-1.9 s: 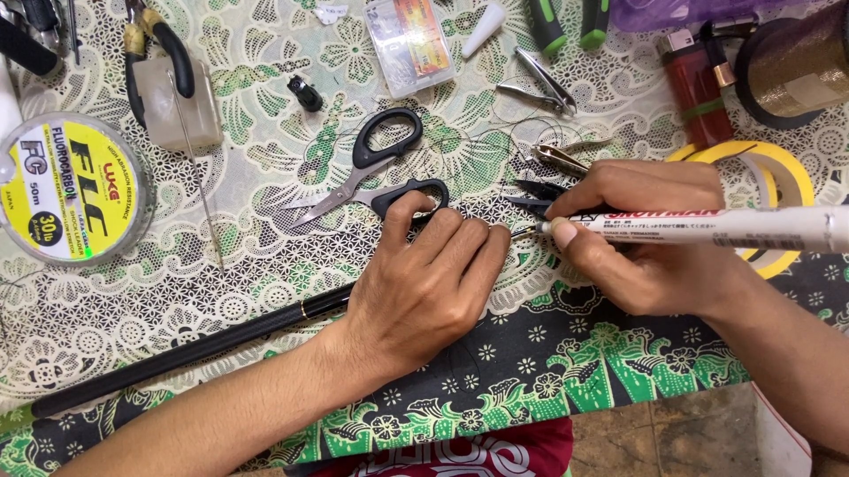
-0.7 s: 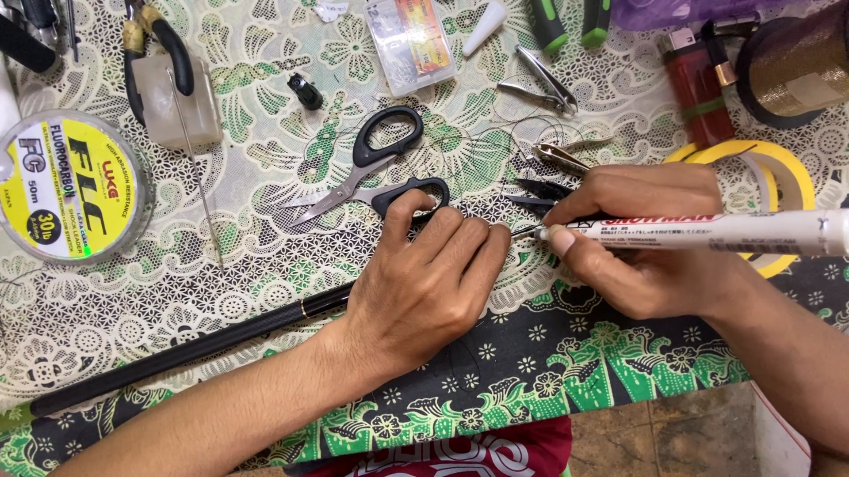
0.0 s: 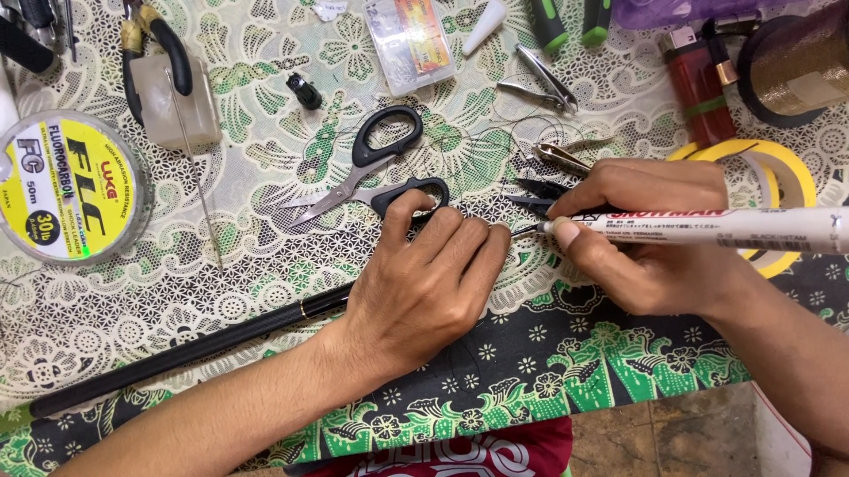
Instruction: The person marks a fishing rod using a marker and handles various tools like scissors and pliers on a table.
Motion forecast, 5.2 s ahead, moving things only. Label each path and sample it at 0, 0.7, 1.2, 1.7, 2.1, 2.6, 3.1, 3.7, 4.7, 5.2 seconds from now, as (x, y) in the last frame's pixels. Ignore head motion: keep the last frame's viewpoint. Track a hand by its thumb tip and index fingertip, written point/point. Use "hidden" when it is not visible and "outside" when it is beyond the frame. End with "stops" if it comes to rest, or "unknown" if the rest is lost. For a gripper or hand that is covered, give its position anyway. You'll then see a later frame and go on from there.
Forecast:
white Snowman marker: (703, 228) (711, 232) (778, 194) (747, 229) (677, 245) (651, 247) (653, 245) (643, 247) (569, 289) (573, 297)
black and green fishing rod: (225, 338) (222, 338) (223, 347) (222, 359) (208, 370) (192, 377) (75, 434) (217, 367) (55, 469) (74, 468)
left hand: (488, 234)/(493, 235) (490, 234)/(493, 235) (492, 235)/(492, 237) (495, 236)/(496, 238) (491, 239)/(494, 232) (480, 215)/(485, 222) (432, 191)/(443, 193) (303, 355)/(281, 284) (311, 344)/(299, 310) (316, 340)/(315, 313)
right hand: (559, 213)/(554, 220) (588, 204)/(576, 187) (727, 176)/(722, 147) (653, 182)/(637, 148) (598, 209)/(581, 190) (589, 220)/(561, 192) (587, 219)/(560, 189) (573, 226)/(551, 194) (493, 276)/(476, 256) (502, 287)/(485, 262)

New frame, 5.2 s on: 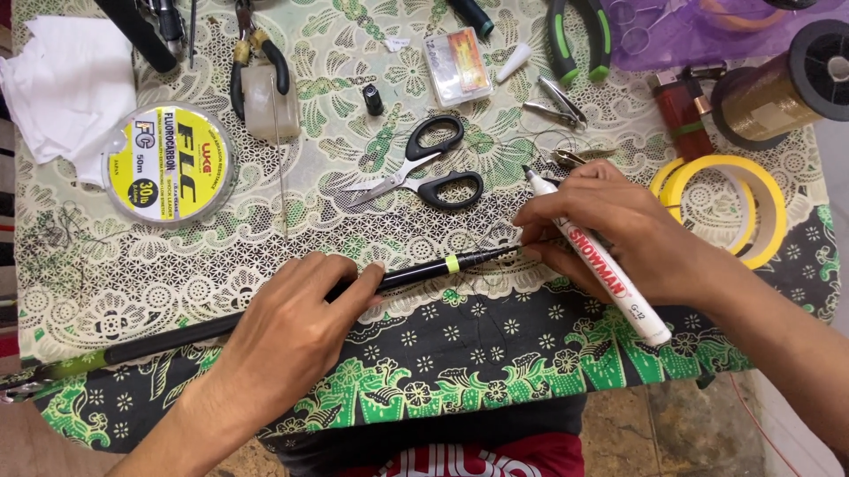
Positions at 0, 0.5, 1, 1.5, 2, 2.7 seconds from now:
white Snowman marker: (594, 256) (707, 254) (692, 282) (681, 317) (706, 355) (670, 454)
black marker cap: (373, 99) (373, 99) (373, 99) (373, 99) (398, 174) (453, 336)
left hand: (372, 295)/(375, 269) (396, 291)/(397, 260) (399, 307)/(384, 258) (352, 228)/(334, 183) (383, 101)/(372, 112) (426, 339)/(452, 317)
right hand: (533, 254)/(522, 226) (612, 223)/(627, 197) (599, 258)/(610, 229) (604, 320)/(591, 238) (633, 295)/(672, 276) (620, 460)/(592, 395)

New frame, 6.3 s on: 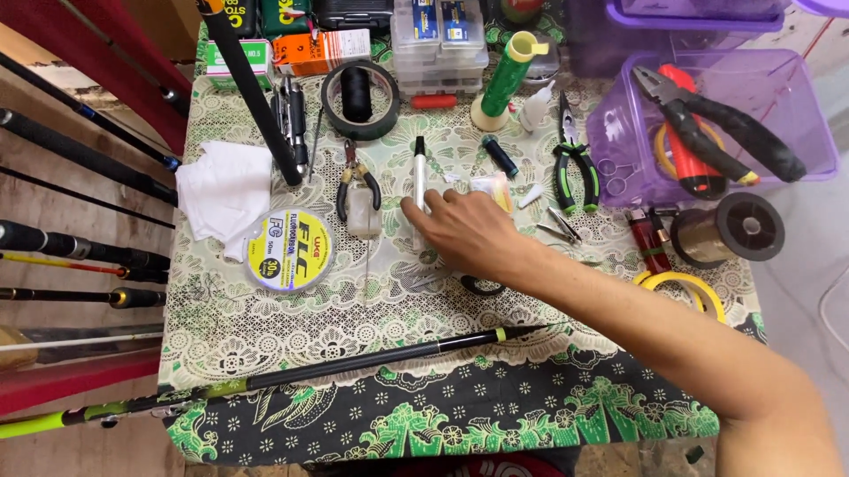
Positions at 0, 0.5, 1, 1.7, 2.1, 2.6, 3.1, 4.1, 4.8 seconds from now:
black and green fishing rod: (299, 374) (299, 374) (299, 374) (366, 362) (333, 366) (332, 367) (331, 371) stops
yellow tape rolls: (681, 297) (681, 297) (681, 297) (675, 311) (674, 319) (701, 333) (788, 332) (725, 236) (720, 238)
right hand: (444, 227)/(412, 199) (529, 276)/(516, 234) (702, 314)/(703, 285) (646, 343)/(658, 331) (641, 346)/(654, 335) (674, 362)/(685, 346) (784, 366)/(787, 363) (690, 255)/(694, 256) (683, 292)/(692, 294)

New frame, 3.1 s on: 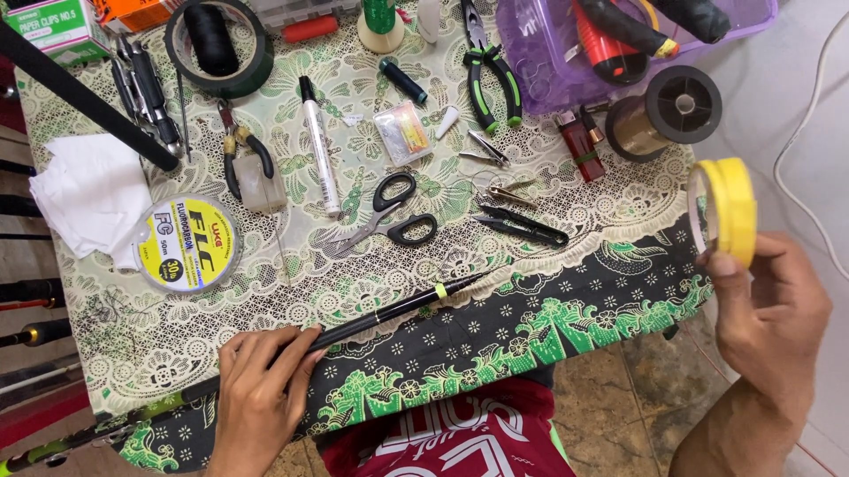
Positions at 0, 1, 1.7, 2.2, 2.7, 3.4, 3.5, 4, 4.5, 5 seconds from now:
yellow tape rolls: (723, 215) (654, 121) stops
left hand: (322, 359)/(315, 328) (328, 360)/(321, 331) (327, 358)/(321, 332) (327, 363)/(320, 336) (326, 361)/(318, 335) (325, 358)/(316, 332) (325, 359)/(317, 333) (324, 360)/(316, 334) (320, 356)/(309, 334) (274, 360)/(307, 322)
right hand: (714, 254)/(719, 250) (618, 152)/(621, 152) (602, 199)/(612, 199) (652, 203)/(653, 208) (592, 242)/(581, 235) (521, 291)/(508, 258) (517, 292)/(506, 259) (512, 292)/(504, 258) (526, 276)/(534, 248) (616, 302)/(583, 300)

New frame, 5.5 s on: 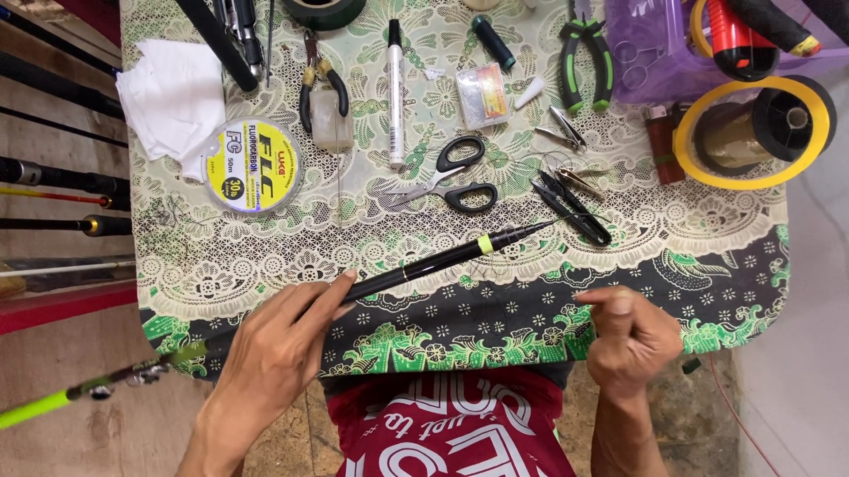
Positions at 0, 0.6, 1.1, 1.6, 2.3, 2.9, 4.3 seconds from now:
black and green fishing rod: (292, 311) (337, 359) (376, 369) (380, 344) (419, 287) (480, 262) (497, 215)
left hand: (324, 311)/(345, 273) (363, 351)/(365, 307) (394, 367)/(402, 319) (386, 352)/(397, 307) (454, 230)/(466, 191) (547, 182)/(544, 133) (412, 297)/(464, 337)
right hand: (618, 303)/(583, 316) (540, 306)/(529, 305) (568, 283)/(552, 273) (488, 340)/(471, 328) (405, 391)/(399, 376) (463, 292)/(470, 323) (468, 254)/(489, 291)

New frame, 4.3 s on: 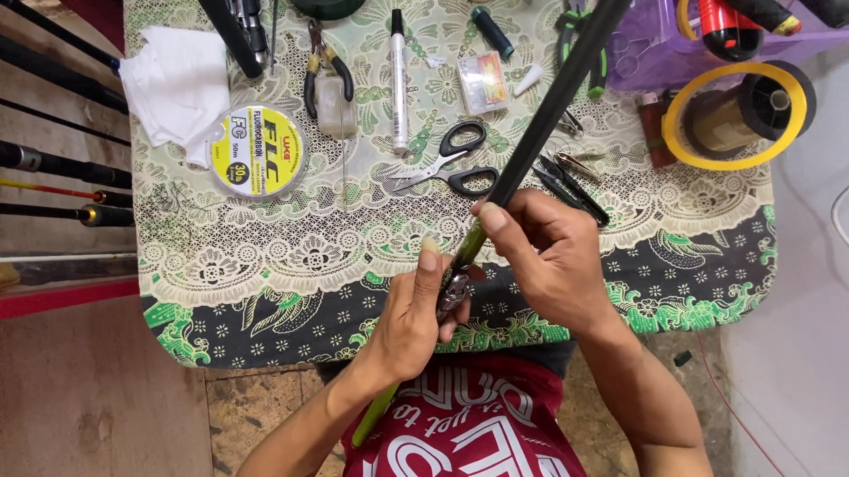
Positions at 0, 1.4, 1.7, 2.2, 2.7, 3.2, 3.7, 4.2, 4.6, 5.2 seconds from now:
black and green fishing rod: (511, 179) (521, 156) (540, 149) (626, 110) (659, 73) (588, 41) (606, 64) (609, 61) (621, 69) (631, 106)
left hand: (430, 259)/(477, 305) (431, 223)/(464, 212) (423, 247)/(460, 241) (443, 320)/(461, 291) (470, 307)/(457, 319) (437, 290)/(430, 303) (442, 298)/(443, 298) (444, 295)/(441, 305) (432, 298)/(433, 297) (404, 304)/(402, 303)
right hand: (485, 214)/(504, 252) (462, 267)/(467, 264) (474, 259)/(485, 260) (537, 212)/(527, 204) (604, 189)/(558, 188) (632, 195)/(626, 213) (633, 197)/(628, 194) (621, 197)/(613, 200) (643, 191)/(631, 194) (788, 194)/(675, 206)

